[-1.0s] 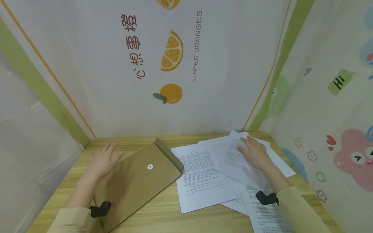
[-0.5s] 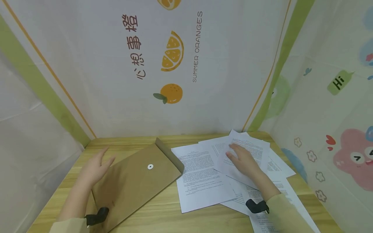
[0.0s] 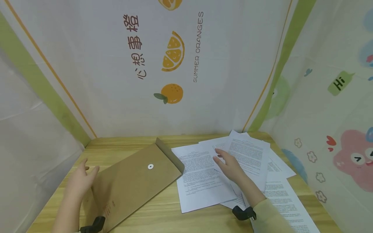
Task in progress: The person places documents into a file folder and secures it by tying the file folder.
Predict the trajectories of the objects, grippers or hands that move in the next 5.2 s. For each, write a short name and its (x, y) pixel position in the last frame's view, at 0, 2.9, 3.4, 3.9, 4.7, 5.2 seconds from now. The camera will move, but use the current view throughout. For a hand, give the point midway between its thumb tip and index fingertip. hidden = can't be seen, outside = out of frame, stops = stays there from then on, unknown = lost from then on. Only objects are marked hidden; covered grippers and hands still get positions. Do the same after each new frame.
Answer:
brown string-tie file folder: (134, 183) (133, 182) (132, 183) (134, 178) (143, 173) (146, 164)
left hand: (87, 162) (83, 185) (82, 177) (86, 167) (99, 164) (91, 161)
right hand: (211, 154) (178, 162) (177, 165) (176, 171) (184, 174) (187, 171)

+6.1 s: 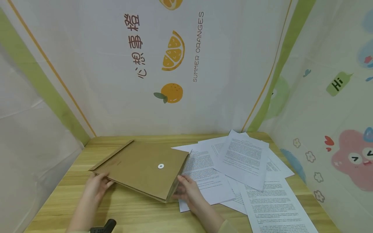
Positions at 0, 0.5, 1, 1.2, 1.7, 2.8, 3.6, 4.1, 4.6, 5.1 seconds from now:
left hand: (100, 170) (103, 170) (107, 172) (118, 174) (147, 178) (150, 184) (148, 181) (155, 190) (158, 189) (172, 177)
right hand: (177, 177) (170, 188) (166, 191) (166, 190) (162, 188) (168, 183) (168, 185) (168, 185) (173, 183) (197, 170)

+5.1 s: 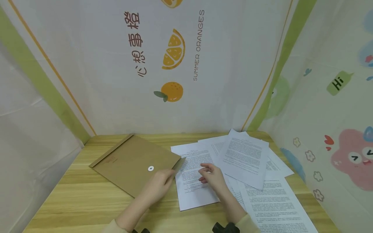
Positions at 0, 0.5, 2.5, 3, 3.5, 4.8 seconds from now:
stack of printed white sheets: (243, 157) (243, 157) (241, 156) (242, 153) (244, 150) (238, 143)
left hand: (172, 176) (183, 167) (210, 160) (210, 161) (209, 159) (212, 156)
right hand: (197, 168) (224, 158) (260, 165) unknown

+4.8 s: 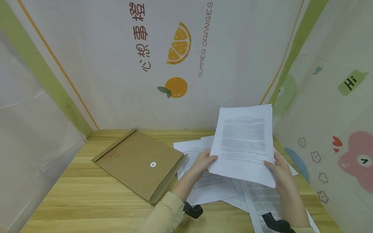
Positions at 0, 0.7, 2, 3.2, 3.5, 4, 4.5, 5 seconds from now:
stack of printed white sheets: (243, 142) (220, 143) (217, 153) (213, 177) (212, 181) (211, 186) (207, 191) (192, 178)
left hand: (216, 155) (200, 149) (180, 149) (161, 177) (157, 179) (154, 180) (154, 178) (158, 178)
right hand: (264, 154) (249, 161) (240, 168) (238, 183) (238, 186) (238, 189) (234, 190) (217, 182)

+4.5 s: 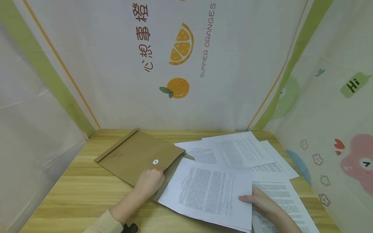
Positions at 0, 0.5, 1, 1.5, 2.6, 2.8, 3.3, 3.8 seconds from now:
stack of printed white sheets: (207, 192) (192, 179) (178, 176) (175, 176) hidden hidden hidden hidden
right hand: (235, 191) (217, 183) (195, 175) (181, 174) (161, 167) (159, 166) (161, 165) (170, 169)

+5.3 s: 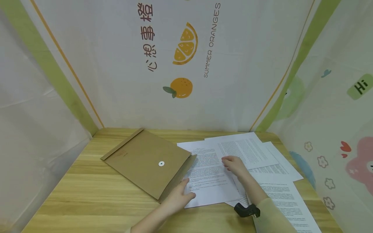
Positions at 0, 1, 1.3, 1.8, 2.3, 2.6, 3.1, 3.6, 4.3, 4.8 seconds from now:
stack of printed white sheets: (207, 172) (209, 175) (212, 173) (216, 169) (221, 168) (225, 164) (224, 164) (211, 158) (204, 152) (205, 154)
left hand: (189, 186) (183, 181) (182, 181) (197, 187) (203, 183) (207, 179) (203, 170) (189, 162) stops
right hand: (220, 160) (227, 166) (226, 170) (231, 169) (240, 166) (246, 162) (245, 160) (242, 163) (236, 167) (235, 168)

